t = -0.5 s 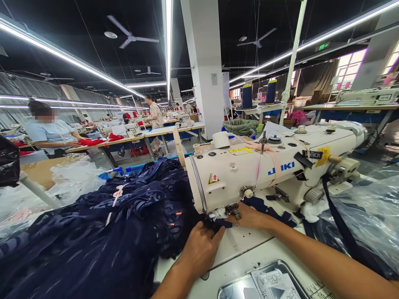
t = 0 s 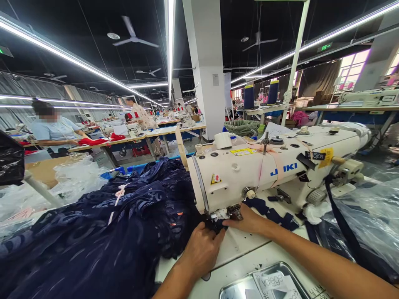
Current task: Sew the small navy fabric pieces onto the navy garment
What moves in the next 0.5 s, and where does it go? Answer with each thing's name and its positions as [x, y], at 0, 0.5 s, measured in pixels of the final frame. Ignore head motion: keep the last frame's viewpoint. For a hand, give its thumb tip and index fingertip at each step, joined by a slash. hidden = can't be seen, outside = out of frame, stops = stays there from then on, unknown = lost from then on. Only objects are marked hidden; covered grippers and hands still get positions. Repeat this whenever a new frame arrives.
navy garment strap: [216, 225] [207, 224]
left hand: [214, 242]/[226, 232] [199, 232]/[208, 224]
right hand: [225, 222]/[225, 219] [229, 214]/[230, 223]

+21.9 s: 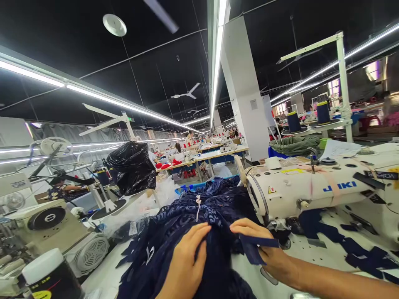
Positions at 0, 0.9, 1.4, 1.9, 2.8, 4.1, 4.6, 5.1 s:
bundle of navy patterned garments: [190, 237] [198, 231] [193, 226] stops
navy garment strap: [256, 247] [273, 255] [280, 259] [281, 252] [282, 241] [280, 240] [282, 246] [281, 244]
small navy fabric pieces: [337, 237] [337, 237] [337, 237] [327, 227] [312, 220] hidden [343, 235] [343, 235]
right hand: [243, 238]/[229, 237] [239, 215]/[236, 206] [287, 242]/[278, 244] [330, 225]/[326, 224] [329, 227]/[325, 229] unknown

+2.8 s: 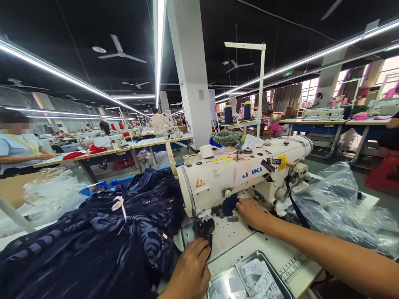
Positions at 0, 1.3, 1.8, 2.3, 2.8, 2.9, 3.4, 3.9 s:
small navy fabric pieces: [232, 205] hidden [250, 215] stops
left hand: [200, 267]/[214, 252] [204, 269]/[214, 254] [201, 272]/[213, 262] [202, 275]/[213, 266] [201, 273]/[212, 263] [202, 273]/[213, 264] [201, 273]/[213, 261] [203, 262]/[213, 248]

